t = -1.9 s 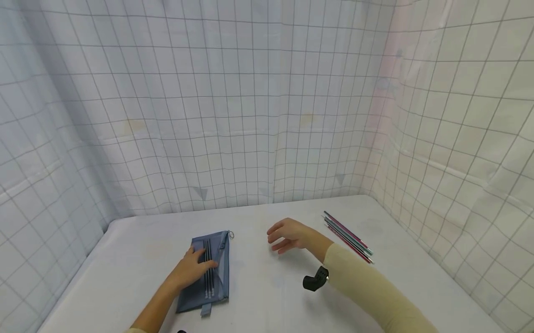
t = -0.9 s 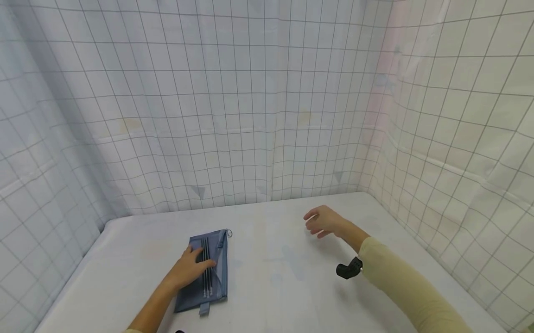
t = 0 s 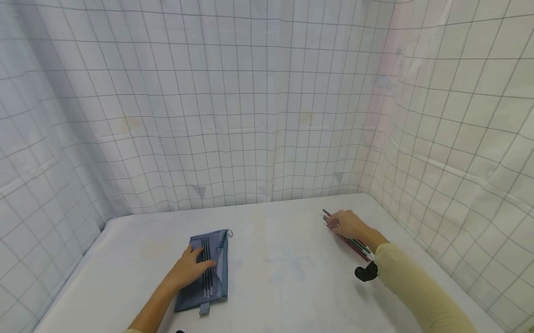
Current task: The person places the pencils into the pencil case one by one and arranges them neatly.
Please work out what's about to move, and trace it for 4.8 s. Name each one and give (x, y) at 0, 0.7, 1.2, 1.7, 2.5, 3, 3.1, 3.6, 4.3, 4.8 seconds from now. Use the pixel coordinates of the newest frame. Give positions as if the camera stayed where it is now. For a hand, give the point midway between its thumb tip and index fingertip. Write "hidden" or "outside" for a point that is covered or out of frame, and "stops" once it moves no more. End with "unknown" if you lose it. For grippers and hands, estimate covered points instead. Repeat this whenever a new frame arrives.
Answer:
red pencil: (348, 243) (347, 243) (346, 243) (342, 239) (326, 230) (313, 231) (310, 231) (296, 235) (282, 242) (263, 249)
right hand: (322, 226) (326, 232) (326, 232) (320, 231) (308, 224) (293, 220) (291, 220) (278, 222) (265, 227) (250, 233)

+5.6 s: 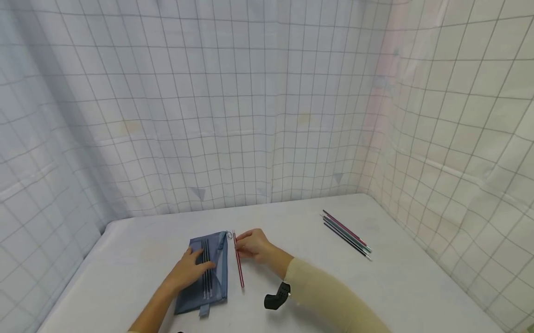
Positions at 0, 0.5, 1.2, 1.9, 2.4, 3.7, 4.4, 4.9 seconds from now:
red pencil: (239, 261) (229, 265) (221, 266) hidden hidden hidden hidden hidden
right hand: (227, 244) (218, 247) (211, 249) (212, 246) (216, 242) (253, 228) (272, 225) (291, 222)

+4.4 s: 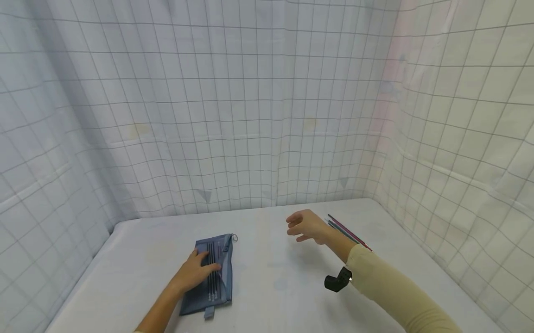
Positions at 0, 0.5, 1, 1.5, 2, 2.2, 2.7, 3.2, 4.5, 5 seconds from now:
black pencil: (352, 245) (352, 245) (352, 245) (352, 245) (351, 245) (350, 244) (350, 245) (345, 239) (310, 243) (291, 248)
right hand: (277, 227) (296, 225) (317, 223) (334, 229) (337, 240) (337, 240) (335, 239) (330, 234) (299, 233) (279, 238)

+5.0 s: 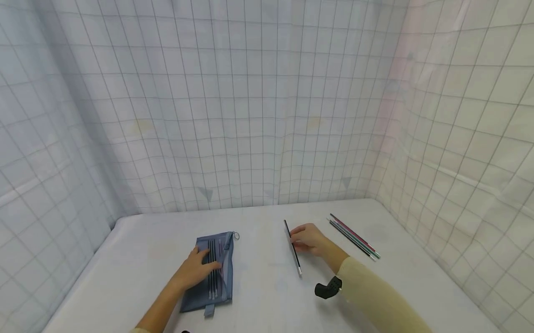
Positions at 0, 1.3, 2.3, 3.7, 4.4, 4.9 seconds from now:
black pencil: (293, 248) (252, 262) (228, 267) hidden hidden hidden
right hand: (281, 238) (240, 252) (217, 254) (227, 245) (250, 235) (271, 230)

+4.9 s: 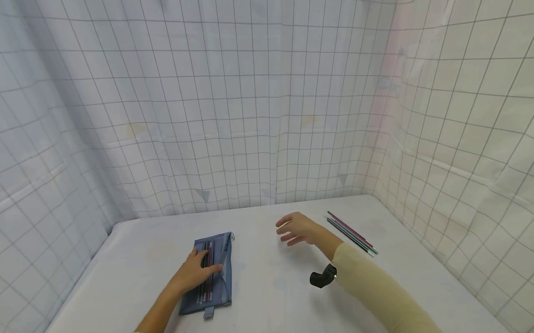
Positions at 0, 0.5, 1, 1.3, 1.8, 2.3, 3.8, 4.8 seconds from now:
black pencil: (350, 238) (350, 238) (350, 238) (350, 238) (350, 238) (349, 238) (314, 236) (271, 247)
right hand: (269, 229) (292, 222) (307, 221) (320, 222) (334, 225) (336, 234) (301, 229) (260, 238)

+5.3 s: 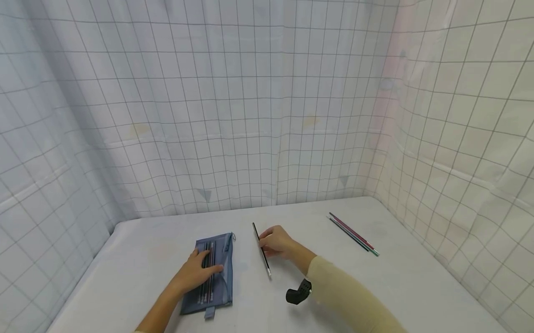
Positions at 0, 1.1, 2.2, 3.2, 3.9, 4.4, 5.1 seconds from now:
black pencil: (262, 251) (246, 258) (225, 266) hidden hidden hidden hidden
right hand: (250, 242) (235, 251) (218, 257) (216, 252) (233, 242) (252, 237) (276, 232)

